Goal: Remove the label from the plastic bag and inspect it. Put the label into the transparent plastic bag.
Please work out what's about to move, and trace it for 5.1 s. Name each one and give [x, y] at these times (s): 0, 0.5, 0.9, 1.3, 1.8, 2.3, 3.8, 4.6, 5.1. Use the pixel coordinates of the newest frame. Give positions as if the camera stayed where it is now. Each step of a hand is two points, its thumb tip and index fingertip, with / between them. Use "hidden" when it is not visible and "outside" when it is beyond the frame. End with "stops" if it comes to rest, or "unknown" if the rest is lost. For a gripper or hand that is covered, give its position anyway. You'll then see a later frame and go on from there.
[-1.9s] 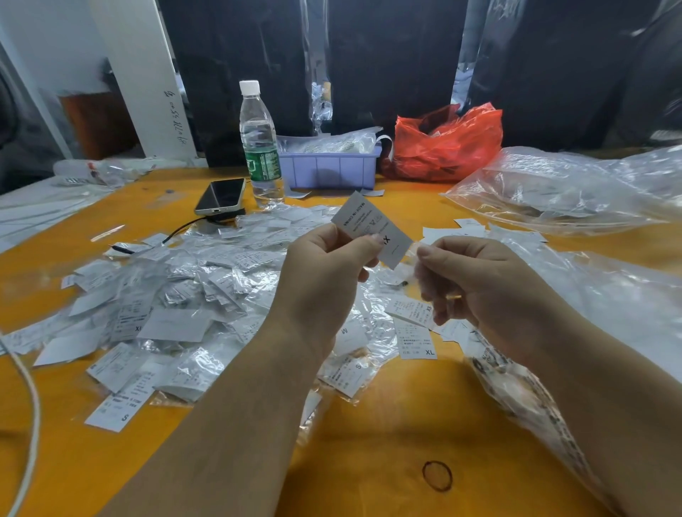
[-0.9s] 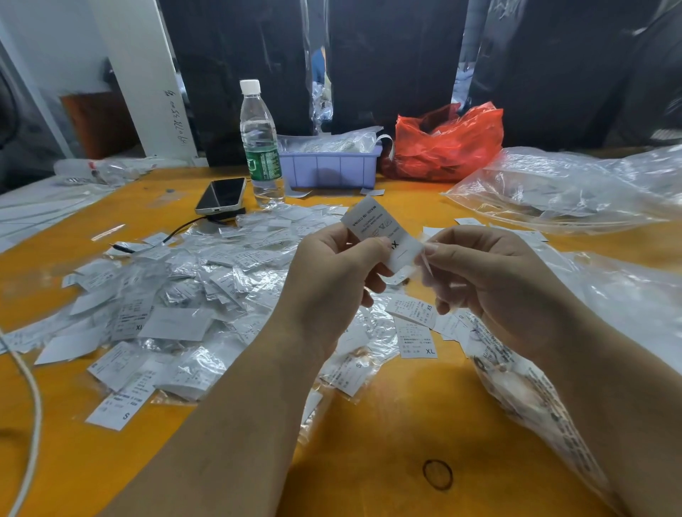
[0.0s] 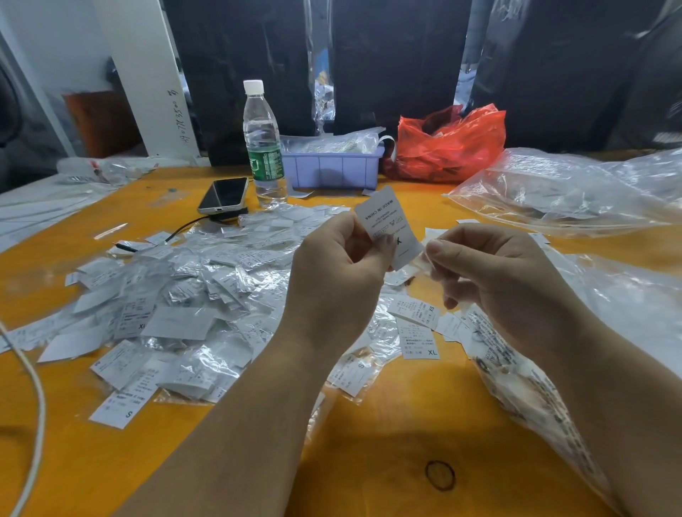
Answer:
white XL size label: [388, 227] [388, 220] [399, 229] [403, 238] [414, 252] [416, 269] [354, 326] hidden hidden
small clear plastic sleeve: [422, 263] [420, 261] [413, 264] [425, 270] [426, 269] [420, 275] [357, 321] hidden hidden
white printed size label: [413, 310] [413, 310] [413, 310] [413, 310] [413, 310] [413, 310] [413, 310] [431, 318] [432, 318]
large clear plastic bag with printed text: [589, 336] [589, 336] [589, 336] [589, 336] [589, 336] [589, 336] [589, 336] [592, 375] [615, 338]
left hand: [395, 233]/[398, 227] [391, 228]/[397, 222] [401, 236]/[401, 240] [411, 240]/[415, 247] [395, 224]/[405, 223] [395, 235]/[407, 236] [346, 266]/[365, 263] [408, 319]/[430, 285] [412, 300]/[434, 292]
right hand: [426, 248]/[430, 269] [427, 247]/[421, 267] [419, 263]/[411, 271] [421, 255]/[411, 263] [424, 253]/[416, 265] [416, 257]/[405, 270] [433, 241]/[425, 251] [504, 306]/[466, 318] [500, 310]/[454, 301]

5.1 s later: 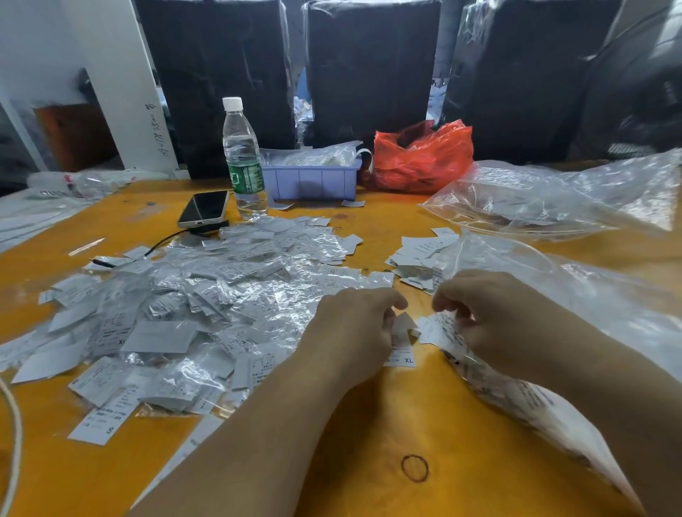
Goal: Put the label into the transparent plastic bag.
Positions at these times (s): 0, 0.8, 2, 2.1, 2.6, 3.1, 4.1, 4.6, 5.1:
white printed size label: [405, 322] [403, 314] [371, 285] [373, 289] [409, 302] [381, 282] [373, 276] [345, 249] [351, 253]
small clear plastic sleeve: hidden hidden [412, 268] [402, 266] [405, 265] [397, 277] [387, 286] [387, 291] [381, 287]
large clear plastic bag with printed text: [565, 334] [585, 346] [544, 326] stops
left hand: [388, 306]/[408, 298] [403, 324]/[415, 322] [355, 284]/[383, 281] [363, 273]/[390, 279] [423, 287]/[422, 298] [381, 254]/[391, 277] [381, 256]/[387, 270] [344, 260]/[328, 217] [342, 257]/[372, 241]
right hand: [468, 313]/[427, 306] [458, 334]/[441, 307] [408, 234]/[417, 210] [396, 235]/[406, 214] [414, 246]/[420, 232] [404, 275]/[404, 238] [383, 273]/[379, 263] [388, 277]/[383, 275] [381, 274]/[375, 278]

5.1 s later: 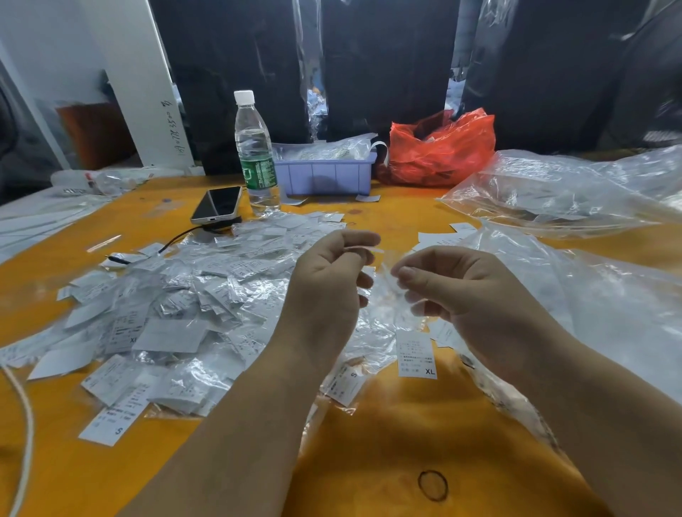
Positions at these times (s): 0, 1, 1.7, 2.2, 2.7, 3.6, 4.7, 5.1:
white printed size label: [364, 252] [388, 260] [394, 256] [396, 260] [406, 254] [421, 242] [429, 235] [427, 238]
small clear plastic sleeve: [396, 288] [401, 295] [402, 299] [406, 296] [409, 285] [411, 275] [415, 269] [414, 269]
left hand: [356, 255]/[387, 238] [375, 249]/[392, 237] [394, 259]/[406, 235] [400, 267]/[406, 235] [412, 278]/[393, 222] [393, 259]/[389, 271] [402, 272]/[395, 252] [397, 263]/[398, 261]
right hand: [396, 274]/[390, 277] [392, 289]/[396, 249] [396, 280]/[393, 260] [400, 270]/[398, 260] [415, 251]/[413, 264] [423, 250]/[429, 246] [423, 263]/[418, 253] [427, 264]/[418, 254]

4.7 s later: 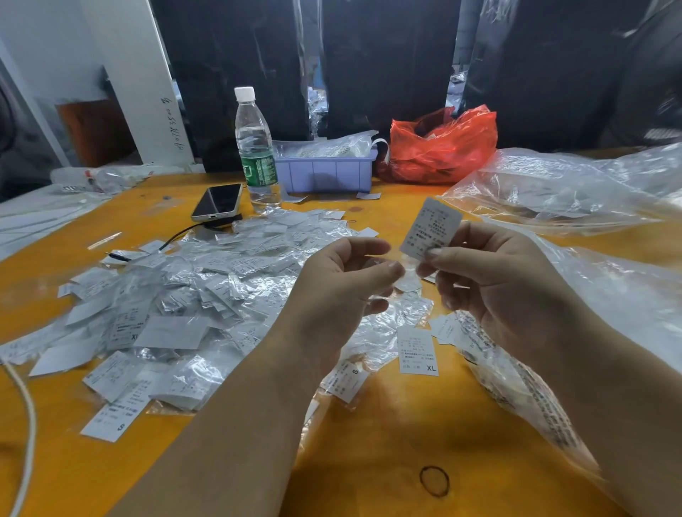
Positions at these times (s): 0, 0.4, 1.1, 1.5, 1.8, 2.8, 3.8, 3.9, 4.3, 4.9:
white printed size label: [430, 231] [429, 235] [422, 245] [420, 247] [420, 249] [422, 250] [392, 270] [394, 270] [364, 268] hidden
small clear plastic sleeve: [417, 265] [416, 266] [409, 271] [402, 271] [402, 270] [410, 271] [395, 272] [396, 272] [366, 274] hidden
left hand: [404, 269]/[397, 248] [399, 260]/[400, 257] [413, 266]/[418, 272] [404, 259]/[399, 258] [397, 254]/[395, 258] [409, 261]/[412, 269] [403, 263]/[404, 263] [408, 264]/[405, 265] [389, 268]/[382, 253] [381, 293]/[380, 269]
right hand: [425, 260]/[419, 249] [429, 261]/[419, 250] [418, 261]/[412, 274] [408, 270]/[400, 275] [410, 267]/[405, 280] [422, 245]/[413, 259] [421, 248]/[415, 256] [424, 246]/[419, 254] [424, 256]/[413, 260] [399, 349]/[407, 334]

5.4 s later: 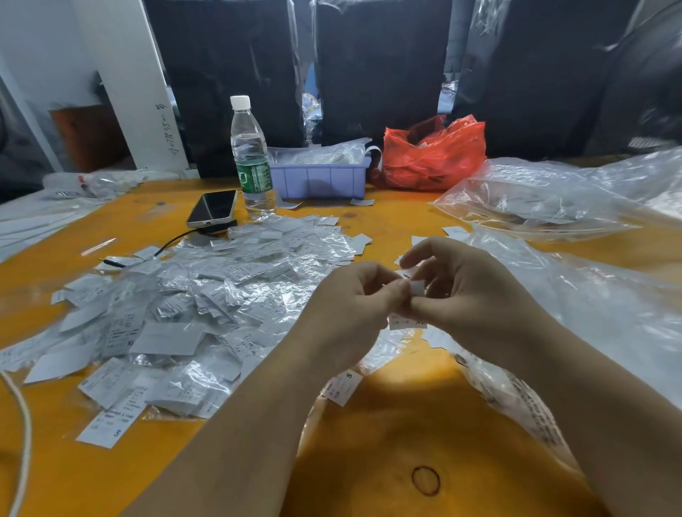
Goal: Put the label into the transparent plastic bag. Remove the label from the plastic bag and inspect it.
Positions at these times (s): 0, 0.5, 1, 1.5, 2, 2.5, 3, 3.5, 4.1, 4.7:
white XL size label: [408, 306] [435, 334] [431, 331] [453, 347] [439, 323] [403, 292] [400, 299] [394, 287] [369, 258] [371, 258]
small clear plastic sleeve: hidden hidden hidden hidden hidden [421, 269] [421, 274] [423, 262] [406, 297] [407, 291]
large clear plastic bag with printed text: [578, 330] [611, 367] [606, 354] [627, 359] [644, 367] [573, 345] stops
left hand: [409, 280]/[412, 289] [430, 310]/[429, 305] [430, 307]/[428, 304] [453, 324]/[453, 314] [431, 299]/[433, 283] [379, 276]/[409, 277] [398, 263]/[405, 280] [386, 267]/[394, 264] [372, 262]/[365, 224] [370, 266]/[366, 228]
right hand: [395, 299]/[398, 268] [523, 345]/[480, 336] [507, 318]/[483, 322] [488, 357]/[485, 339] [491, 306]/[466, 287] [425, 258]/[414, 207] [446, 236]/[424, 242] [427, 252]/[425, 265] [406, 298]/[398, 293] [406, 277]/[409, 287]

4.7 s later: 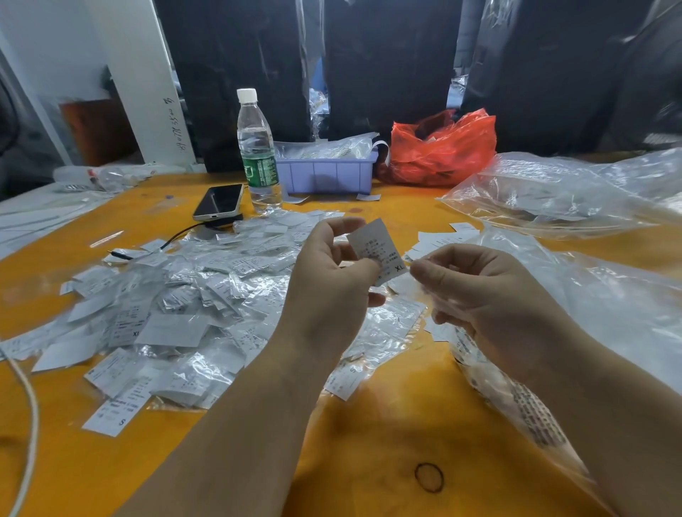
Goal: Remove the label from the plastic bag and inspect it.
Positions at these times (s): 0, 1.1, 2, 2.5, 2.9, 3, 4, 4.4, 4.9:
white XL size label: [376, 252] [396, 283] [383, 262] [375, 253] [380, 257] [380, 257] [388, 250] [386, 255] [393, 257]
small clear plastic sleeve: [412, 286] [416, 262] [411, 282] [415, 276] [412, 281] [411, 282] [408, 283] [409, 279] [413, 274]
left hand: [375, 261]/[371, 222] [397, 247]/[409, 280] [369, 256]/[384, 250] [372, 248]/[361, 222] [376, 251]/[366, 224] [376, 250]/[366, 224] [385, 253]/[388, 251] [397, 260]/[399, 257] [405, 264]/[410, 259]
right hand: [412, 271]/[414, 281] [433, 258]/[451, 266] [417, 272]/[411, 293] [426, 252]/[426, 283] [422, 261]/[423, 289] [405, 269]/[423, 292] [414, 267]/[418, 282] [416, 262]/[427, 279] [422, 260]/[418, 265]

